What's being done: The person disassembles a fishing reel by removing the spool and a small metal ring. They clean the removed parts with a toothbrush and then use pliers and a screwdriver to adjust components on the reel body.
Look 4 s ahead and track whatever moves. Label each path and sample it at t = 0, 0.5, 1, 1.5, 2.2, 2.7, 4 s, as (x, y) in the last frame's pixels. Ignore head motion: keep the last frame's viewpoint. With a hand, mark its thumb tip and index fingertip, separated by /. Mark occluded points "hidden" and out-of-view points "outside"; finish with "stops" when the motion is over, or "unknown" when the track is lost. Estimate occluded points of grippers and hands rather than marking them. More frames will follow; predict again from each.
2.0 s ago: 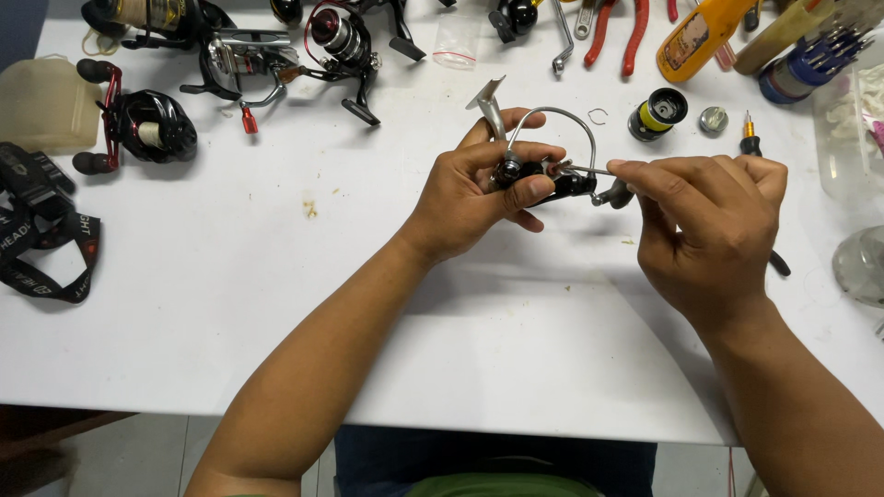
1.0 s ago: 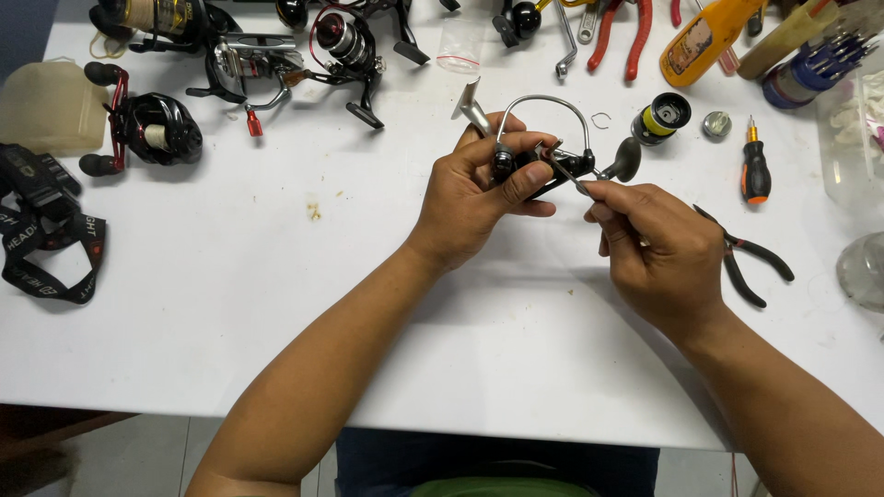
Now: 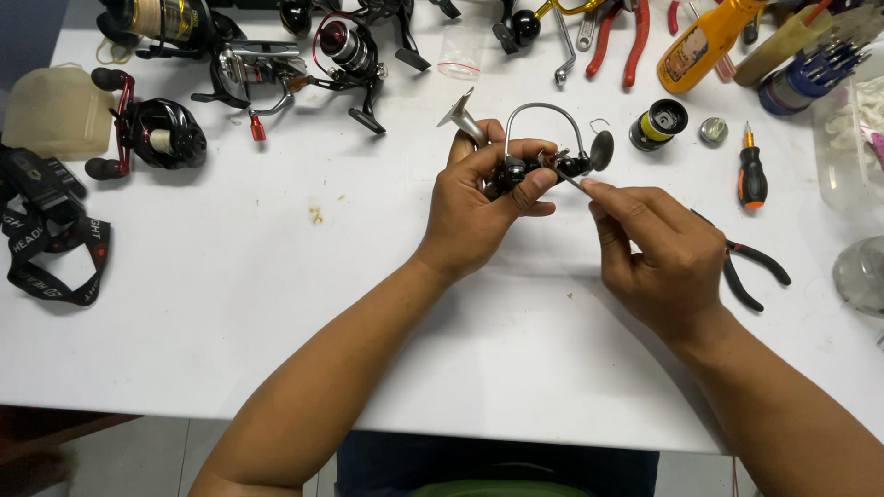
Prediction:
black spinning reel body with silver bail: (525, 167) (536, 207) (540, 212) (542, 212) (538, 214) (539, 215) (539, 207)
thin metal tweezers: (579, 185) (599, 201) (586, 208) (586, 206) (583, 209) (583, 208) (586, 202)
left hand: (546, 175)/(546, 148) (525, 205)/(545, 190) (530, 208)/(549, 199) (531, 208)/(550, 199) (532, 209)/(549, 200) (532, 207)/(548, 200) (538, 204)/(557, 193)
right hand: (602, 201)/(588, 182) (633, 193)/(613, 195) (613, 199)/(599, 200) (626, 200)/(602, 201) (626, 206)/(599, 204) (639, 206)/(599, 203) (631, 206)/(601, 201)

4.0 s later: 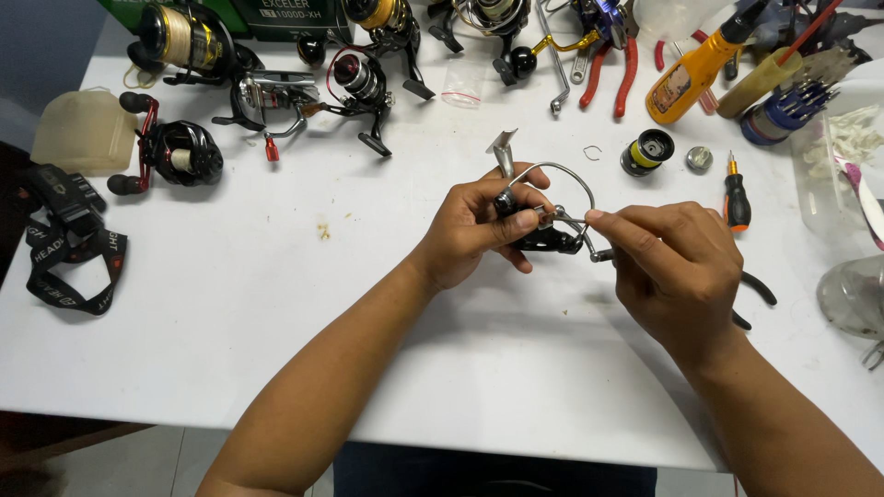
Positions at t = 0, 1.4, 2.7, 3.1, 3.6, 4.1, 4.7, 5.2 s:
black spinning reel body with silver bail: (535, 225) (525, 202) (526, 195) stops
thin metal tweezers: (579, 221) (569, 214) (561, 200) (569, 205) (564, 201) (565, 216) (564, 202) (563, 203)
left hand: (534, 222)/(552, 212) (534, 194)/(547, 183) (535, 186)/(543, 176) stops
right hand: (620, 226)/(592, 220) (601, 233)/(579, 210) (599, 231)/(570, 203) (601, 226)/(575, 203) (597, 240)/(565, 205) (584, 238)/(567, 201) (589, 232)/(569, 205) (588, 231)/(568, 207)

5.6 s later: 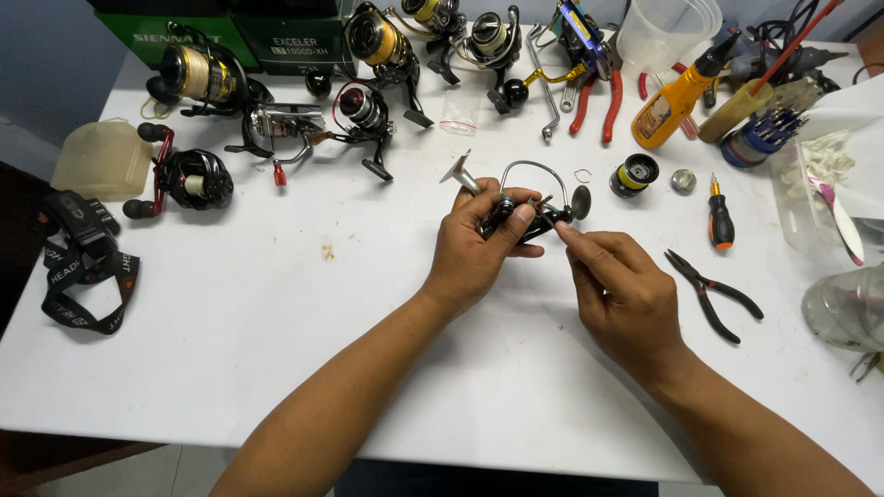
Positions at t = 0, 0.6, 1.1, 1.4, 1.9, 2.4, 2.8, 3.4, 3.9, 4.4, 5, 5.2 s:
thin metal tweezers: (554, 224) (557, 225) (557, 228) (559, 229) (556, 242) (555, 226) stops

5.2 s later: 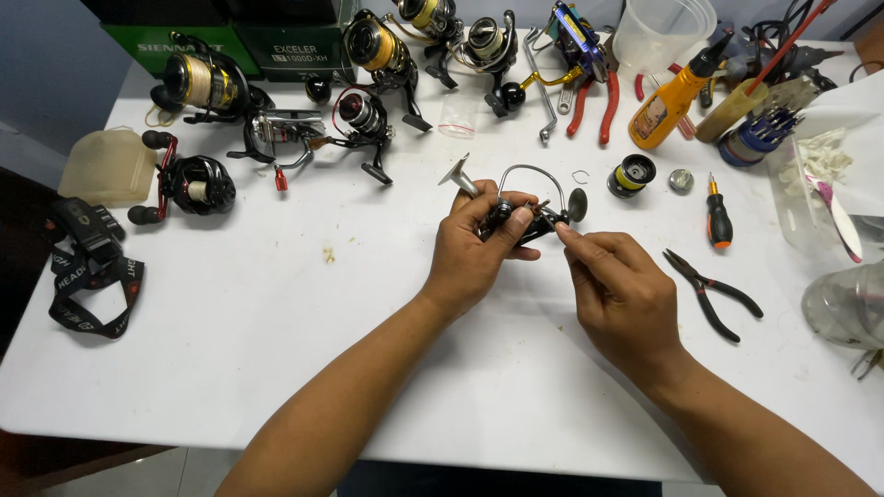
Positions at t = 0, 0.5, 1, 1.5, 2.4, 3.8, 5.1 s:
black spinning reel body with silver bail: (517, 214) (516, 214) (516, 215) (514, 214) (517, 215) (515, 214) (532, 233)
thin metal tweezers: (554, 226) (550, 226) (550, 226) (552, 225) (551, 227) (554, 230) (608, 255)
left hand: (523, 211)/(530, 201) (522, 210)/(529, 201) (524, 212)/(529, 202) (523, 210)/(528, 200) (524, 212)/(529, 202) (523, 209)/(528, 200) (541, 248)/(552, 230)

